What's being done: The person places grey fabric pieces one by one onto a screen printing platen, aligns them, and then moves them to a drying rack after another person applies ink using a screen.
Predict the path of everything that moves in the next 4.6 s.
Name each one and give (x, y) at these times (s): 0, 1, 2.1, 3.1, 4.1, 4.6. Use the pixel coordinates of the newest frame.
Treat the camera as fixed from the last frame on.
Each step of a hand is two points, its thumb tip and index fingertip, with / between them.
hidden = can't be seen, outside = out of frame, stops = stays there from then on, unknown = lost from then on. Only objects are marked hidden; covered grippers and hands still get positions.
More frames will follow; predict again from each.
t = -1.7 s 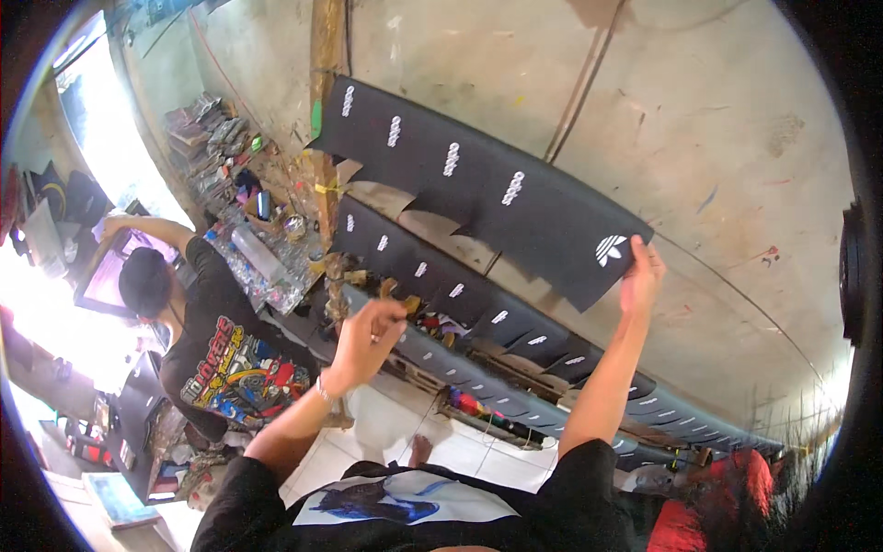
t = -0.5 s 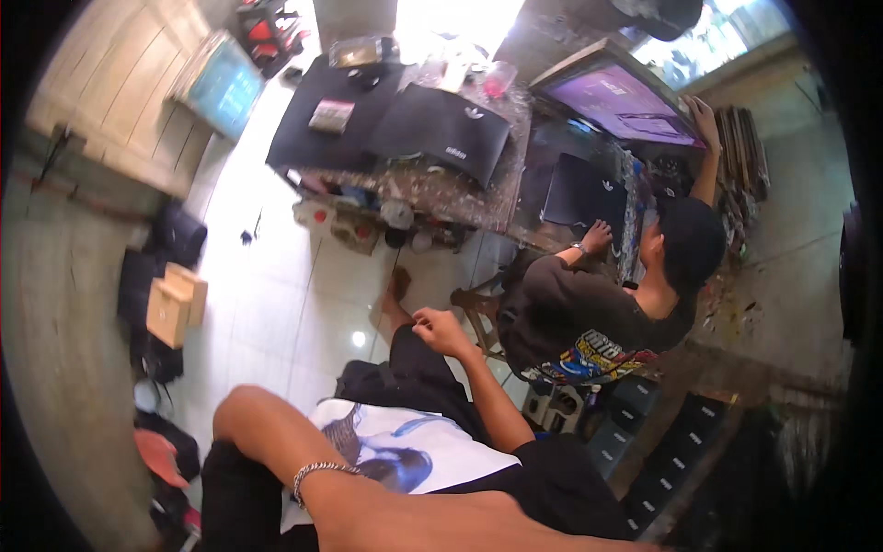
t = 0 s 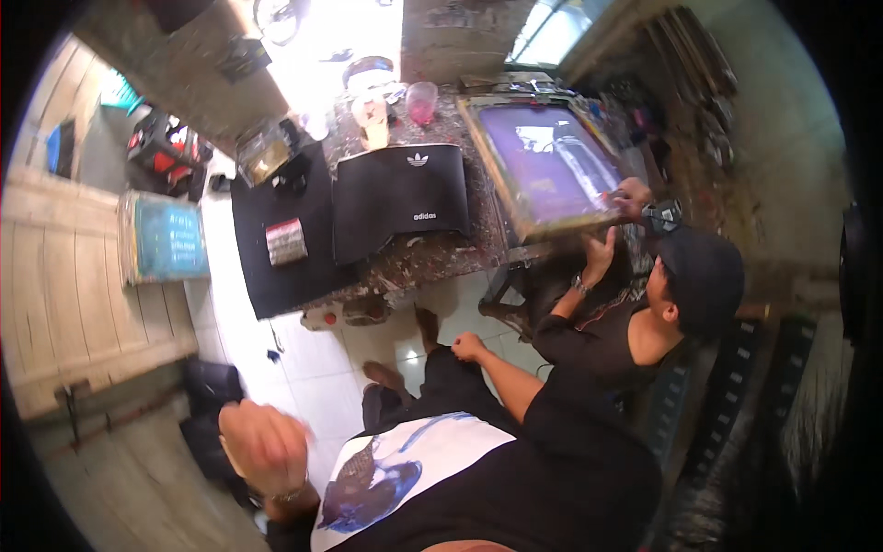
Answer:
black printed fabric piece: (580, 532) (580, 532) (580, 532) (580, 532) (218, 282) (291, 291)
left hand: (246, 426)/(265, 423) (276, 274)/(282, 277) (334, 316)/(335, 312) (287, 369)/(291, 371) (345, 273)/(350, 268) (303, 297)/(313, 301)
right hand: (452, 345)/(453, 346) (382, 349)/(392, 357) (450, 305)/(449, 310) (448, 256)/(433, 252) (237, 266)/(228, 266) (341, 275)/(352, 263)

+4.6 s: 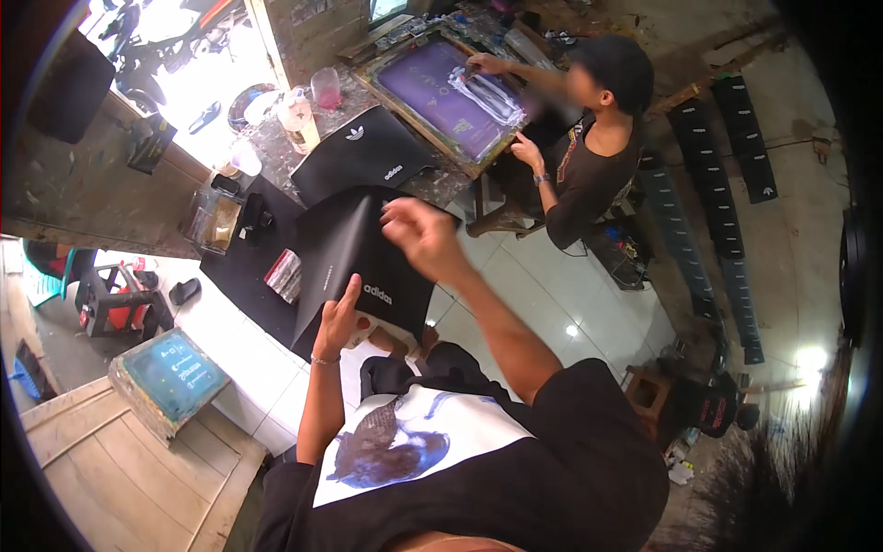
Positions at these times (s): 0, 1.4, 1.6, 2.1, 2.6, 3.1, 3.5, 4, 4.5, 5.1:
black printed fabric piece: (362, 262) (352, 270) (345, 262) (356, 288) (340, 273) (335, 325) (360, 356) (341, 344) (382, 369) (533, 318)
black printed fabric piece: (374, 131) (374, 131) (374, 131) (374, 131) (374, 131) (359, 200) (353, 213) (373, 198) (507, 321) (673, 362)
left hand: (355, 285)/(362, 287) (353, 312)/(354, 300) (322, 297)/(331, 293) (306, 285)/(317, 282) (305, 296)/(300, 300) (336, 390)/(328, 396) (355, 410)/(349, 416) (322, 388)/(313, 389) (350, 376)/(340, 376) (556, 311)/(563, 284)
right hand: (387, 229)/(386, 217) (408, 217)/(407, 224) (407, 212)/(401, 218) (421, 244)/(413, 252) (411, 221)/(408, 227) (323, 226)/(308, 238) (323, 217)/(322, 217) (380, 167)/(381, 168) (530, 304)/(532, 295) (700, 357)/(702, 349)

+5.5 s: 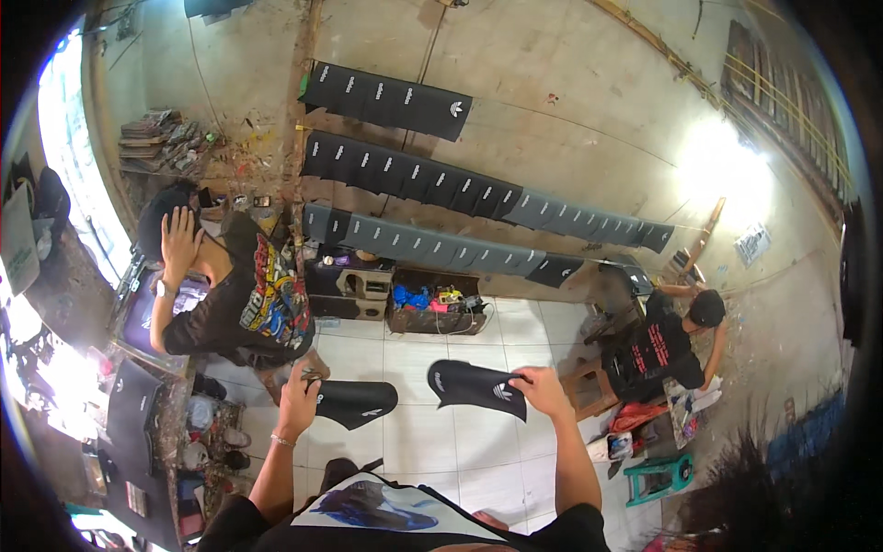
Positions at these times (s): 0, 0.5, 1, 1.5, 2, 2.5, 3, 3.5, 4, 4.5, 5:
black printed fabric piece: (352, 402) (377, 329) (382, 266) (408, 266) (408, 271) (421, 253) (505, 114) (489, 138) (488, 134) hidden hidden
black printed fabric piece: (477, 386) (494, 279) (476, 88) (469, 118) (465, 116) (452, 113) (452, 113) (452, 113) (452, 113) hidden hidden
left hand: (316, 383)/(305, 361) (358, 304)/(354, 294) (363, 250)/(358, 244) (393, 249)/(388, 247) (389, 253)/(383, 250) (391, 226)/(387, 217) (476, 96)/(465, 89) (449, 131)/(442, 127) (390, 433)/(392, 438) (375, 499)/(378, 496) (387, 526)/(392, 525)
right hand: (512, 383)/(514, 376) (530, 270)/(540, 278) (520, 104)/(519, 100) (498, 115)/(498, 110) (502, 119)/(508, 112) (462, 223)/(462, 228) (540, 117)/(536, 117) (524, 122)/(520, 123) (475, 218)/(473, 224) (337, 405)/(339, 408) (181, 412)/(188, 414)

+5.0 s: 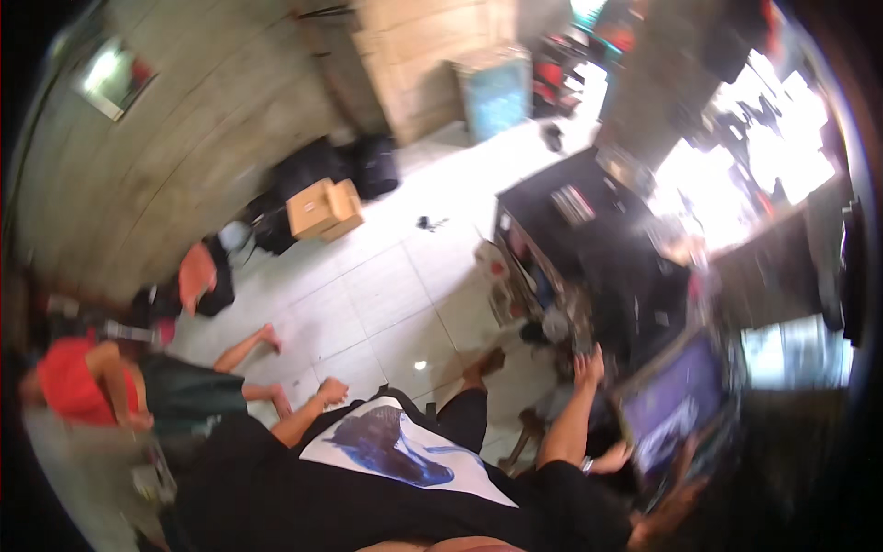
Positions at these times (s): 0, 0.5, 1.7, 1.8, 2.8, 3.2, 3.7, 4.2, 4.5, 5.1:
black printed fabric piece: (614, 297) (588, 254) (550, 293) (542, 293) (541, 228) (512, 246) (476, 430) (428, 499) (399, 534) outside
grey printed fabric piece: hidden hidden (704, 417) (704, 417) (628, 285) (608, 319) (426, 393) (334, 491) (273, 517) outside
left hand: (349, 390)/(347, 392) (487, 304)/(484, 293) (573, 218)/(582, 226) (558, 232)/(572, 236) (528, 176)/(528, 180) (503, 203)/(503, 212) (430, 347)/(431, 356) (337, 461)/(345, 467) (306, 502)/(307, 518) outside
right hand: (597, 346)/(592, 346) (563, 267)/(559, 267) (586, 345)/(570, 354) (572, 350)/(562, 356) (597, 318)/(599, 331) (591, 335)/(588, 333) (444, 380)/(469, 367) (279, 488)/(291, 492) (251, 537)/(259, 538) outside

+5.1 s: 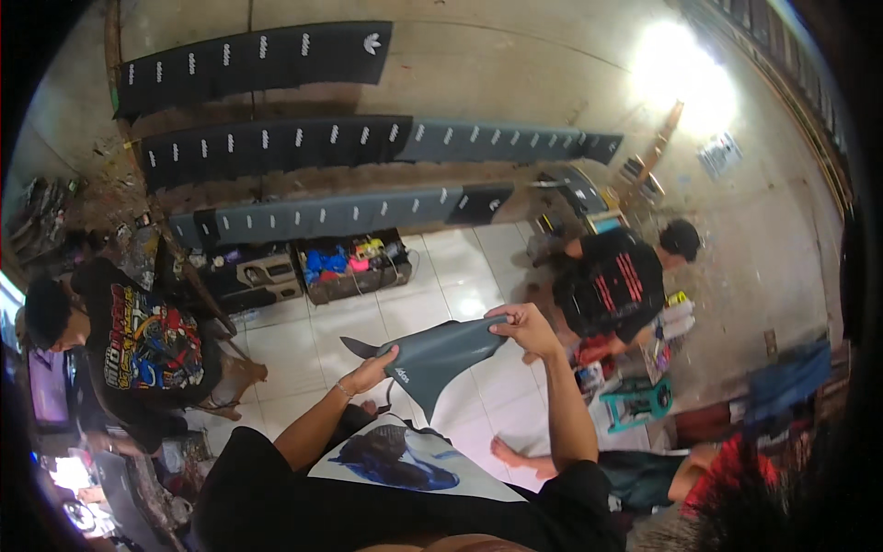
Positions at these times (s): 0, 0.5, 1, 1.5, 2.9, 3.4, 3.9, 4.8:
black printed fabric piece: (362, 346) (363, 272) (331, 226) (319, 200) (418, 56) stops
grey printed fabric piece: (439, 359) (436, 59) (390, 61) (350, 56) stops
grey printed fabric piece: hidden hidden hidden hidden hidden hidden (133, 513) (149, 542)
left hand: (395, 345)/(410, 349) (355, 258)/(360, 263) (322, 235)/(316, 234) (291, 190)/(293, 185) (332, 291)/(324, 294) (387, 471)/(390, 468) (370, 493)/(376, 494) outside
right hand: (494, 328)/(490, 317) (489, 45)/(484, 41) (429, 27)/(431, 19) (448, 40)/(453, 38) (470, 57)/(476, 53) (293, 386)/(285, 388) (197, 498)/(201, 496) (144, 513)/(141, 506)

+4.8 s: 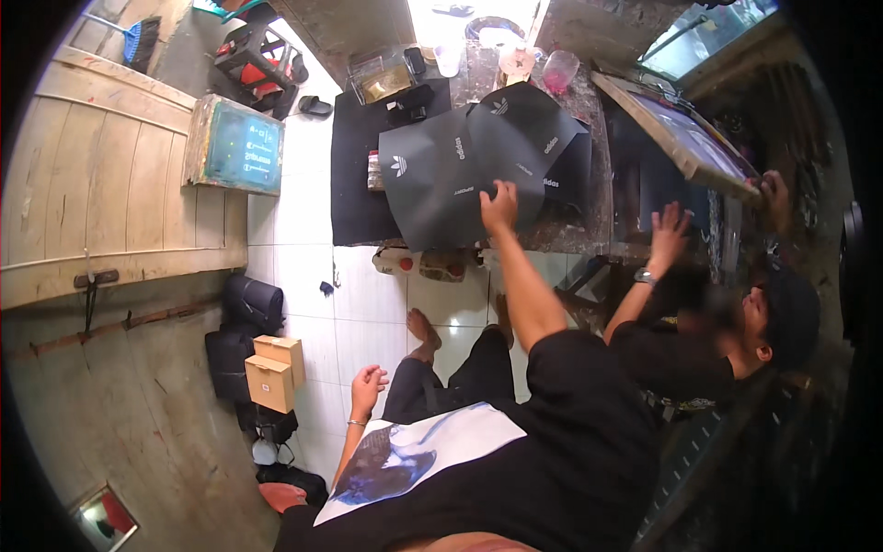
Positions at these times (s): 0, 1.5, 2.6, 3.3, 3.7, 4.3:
grey printed fabric piece: (435, 179) (358, 319) (367, 294) (529, 432) (588, 513) (642, 539)
grey printed fabric piece: (524, 134) (512, 166) (527, 338) (508, 544) outside outside
left hand: (379, 373)/(380, 370) (317, 346)/(325, 343) (318, 284)/(329, 297) (561, 403)/(577, 391) (604, 492)/(610, 487) (643, 522)/(648, 519)
right hand: (483, 192)/(492, 187) (496, 133)/(474, 113) (525, 335)/(538, 327) outside outside outside

